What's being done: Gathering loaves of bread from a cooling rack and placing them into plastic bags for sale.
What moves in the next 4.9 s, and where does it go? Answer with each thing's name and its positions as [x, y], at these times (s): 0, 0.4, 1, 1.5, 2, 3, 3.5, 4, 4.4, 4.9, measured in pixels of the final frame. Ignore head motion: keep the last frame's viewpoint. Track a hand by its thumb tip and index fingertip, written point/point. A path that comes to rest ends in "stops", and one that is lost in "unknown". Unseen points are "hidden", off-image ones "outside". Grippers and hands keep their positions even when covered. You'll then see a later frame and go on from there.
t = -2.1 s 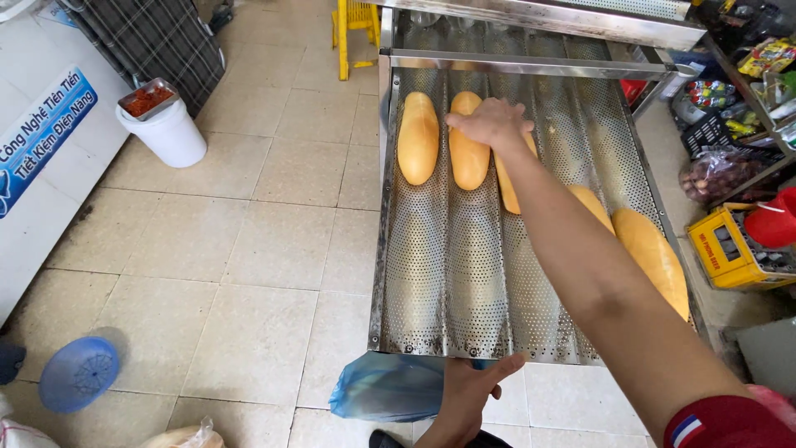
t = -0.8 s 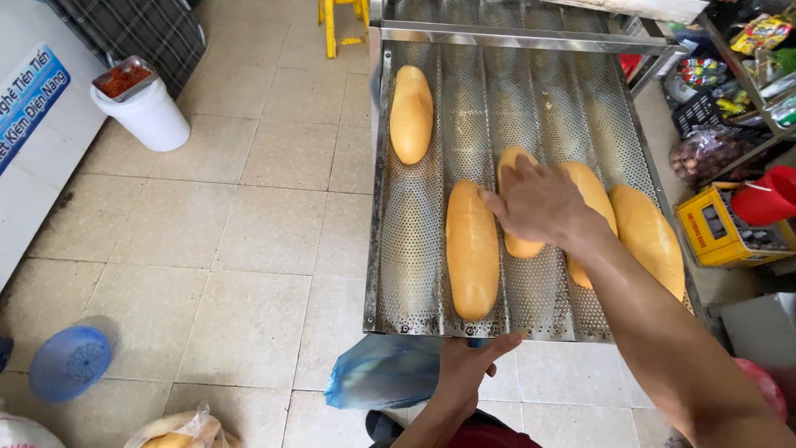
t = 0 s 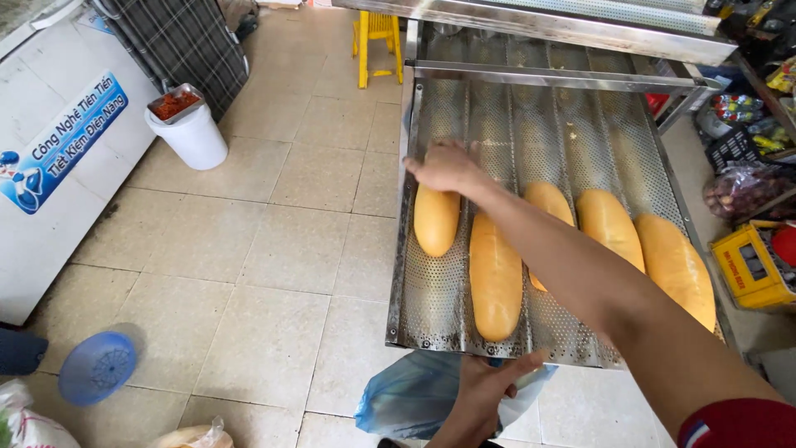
golden bread loaf: [437, 209] [444, 168] [444, 168] [444, 168] [444, 168] [444, 168] [444, 168] [444, 168] [443, 141] [462, 298]
golden bread loaf: [495, 274] [495, 274] [495, 274] [495, 274] [495, 274] [495, 274] [515, 177] [463, 344] hidden hidden
golden bread loaf: [549, 224] [549, 224] [549, 224] [549, 224] [549, 224] [574, 163] hidden hidden hidden hidden
golden bread loaf: [609, 239] [609, 239] [609, 239] [609, 239] [652, 156] hidden hidden hidden hidden hidden
golden bread loaf: [677, 274] [677, 274] [788, 219] [545, 344] hidden hidden hidden hidden hidden hidden
perforated metal baguette tray: [550, 212] [553, 197] [561, 165] [560, 155] stops
blue plastic bag: [423, 396] [450, 380] [512, 324] [509, 355] [521, 382] [481, 370] [472, 371] [459, 377] [419, 381] [424, 410]
left hand: [542, 359]/[523, 338] [551, 321]/[534, 309] [547, 275]/[536, 271] [515, 308]/[483, 280] [461, 339]/[470, 306] [395, 309]/[442, 280] [373, 318]/[422, 291] [362, 327]/[413, 278] [301, 340]/[365, 282] [316, 352]/[385, 318]
right hand: [405, 158]/[430, 147] [551, 176]/[587, 143] [711, 217]/[752, 199] [584, 299]/[572, 278] [622, 183]/[671, 135] [587, 192]/[594, 134] [480, 197]/[531, 149] [471, 274]/[450, 223] [432, 178]/[464, 122] [501, 323]/[459, 268]

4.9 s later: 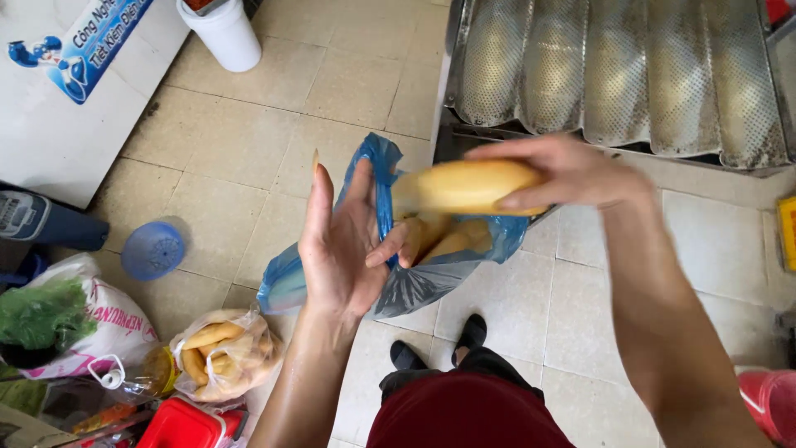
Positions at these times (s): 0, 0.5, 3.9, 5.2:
blue plastic bag: [404, 249] [487, 290] hidden hidden
left hand: [311, 173]/[382, 166] [405, 214]/[460, 209] unknown
right hand: [500, 207]/[471, 152] [580, 264]/[565, 270] outside outside

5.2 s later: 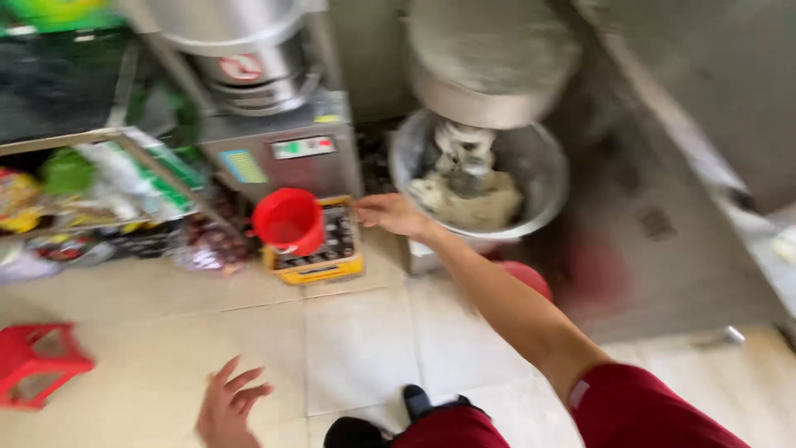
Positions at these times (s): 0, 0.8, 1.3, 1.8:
grey and yellow dough scraper: [327, 111] [327, 111] [288, 141] [243, 138]
left hand: [210, 380]/[235, 364] [192, 231]/[202, 229] [207, 194]/[220, 197] [221, 160]/[221, 160]
right hand: [359, 212]/[354, 206] [319, 164]/[325, 163] [288, 159]/[315, 148] [265, 156]/[262, 171]

